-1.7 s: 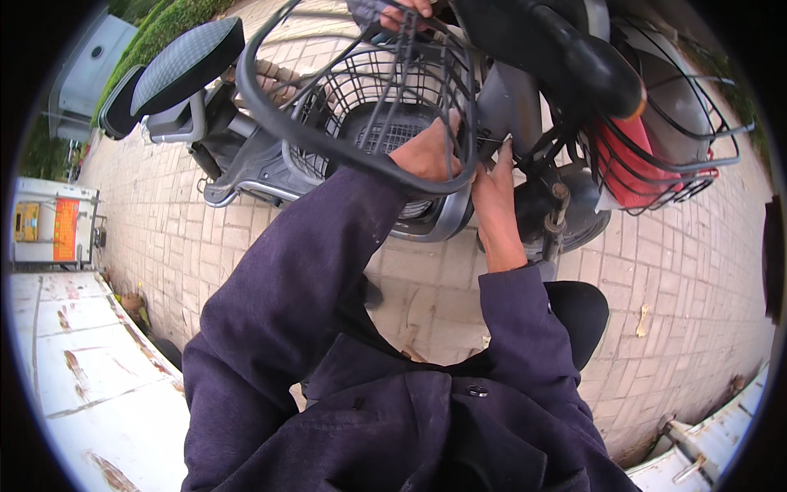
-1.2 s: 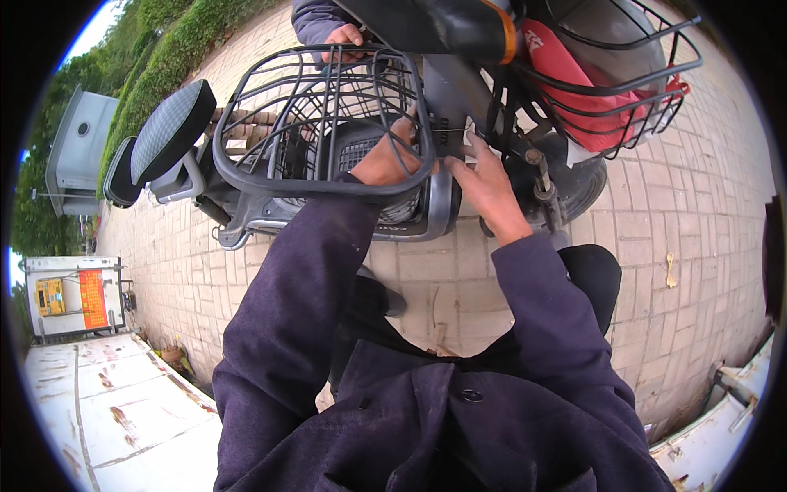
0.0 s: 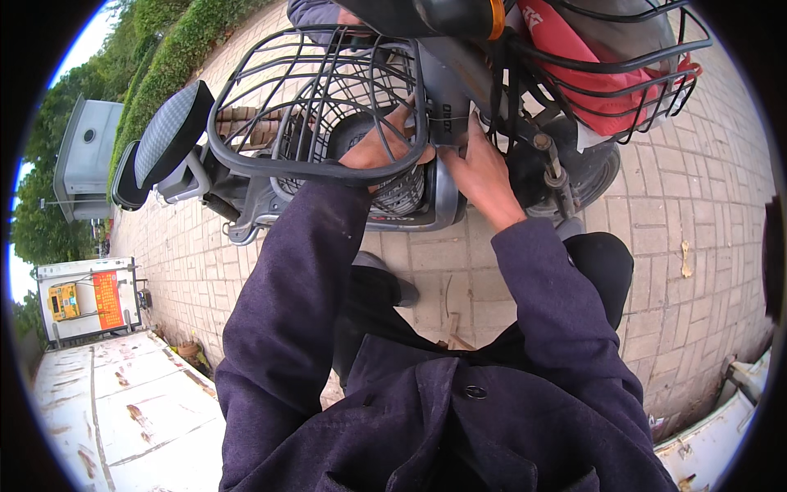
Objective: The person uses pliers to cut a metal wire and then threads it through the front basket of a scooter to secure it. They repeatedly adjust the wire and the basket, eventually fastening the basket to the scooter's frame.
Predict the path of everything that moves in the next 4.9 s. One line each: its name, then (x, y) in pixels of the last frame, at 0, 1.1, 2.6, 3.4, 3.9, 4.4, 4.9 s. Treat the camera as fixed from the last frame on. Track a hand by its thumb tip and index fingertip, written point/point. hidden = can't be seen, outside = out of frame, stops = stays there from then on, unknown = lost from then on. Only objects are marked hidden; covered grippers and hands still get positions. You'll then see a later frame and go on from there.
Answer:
left hand: (438, 153)/(423, 101) (437, 164)/(425, 104) (448, 141)/(439, 105) (446, 141)/(436, 108) (451, 144)/(437, 108) stops
right hand: (443, 150)/(471, 115) (440, 146)/(468, 106) (442, 135)/(469, 110) (457, 127)/(471, 108) (455, 128)/(471, 108) (450, 131)/(473, 109) (441, 133)/(474, 108)

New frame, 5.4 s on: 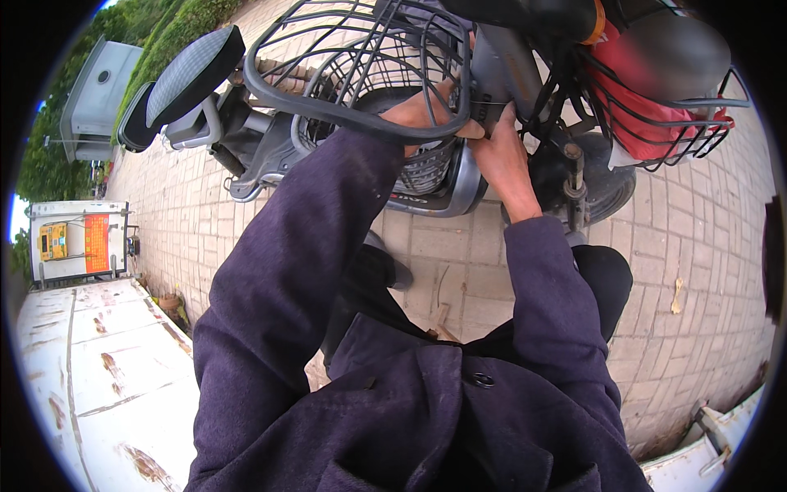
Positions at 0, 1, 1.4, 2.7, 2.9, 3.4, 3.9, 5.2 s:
left hand: (489, 135)/(479, 102) (489, 138)/(486, 94) (475, 134)/(468, 97) stops
right hand: (474, 133)/(516, 102) (486, 166)/(497, 142) (471, 146)/(500, 114) (473, 176)/(475, 154) (456, 183)/(460, 159) (452, 200)/(458, 172) (451, 193)/(456, 179) (446, 213)/(451, 195)

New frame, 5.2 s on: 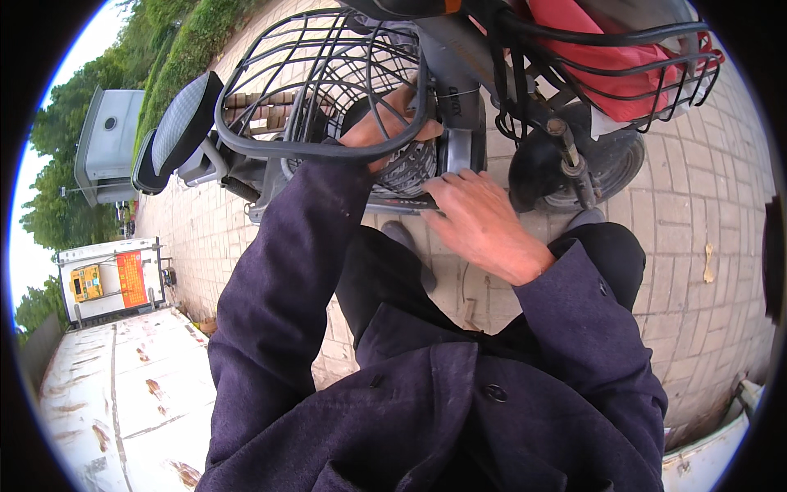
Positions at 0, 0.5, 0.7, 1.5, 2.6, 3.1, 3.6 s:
right hand: (433, 216)/(437, 196) (452, 262)/(452, 248) (453, 259)/(452, 246) (451, 257)/(450, 249) (451, 257)/(452, 253) (446, 260)/(445, 255) (445, 256)/(440, 249)

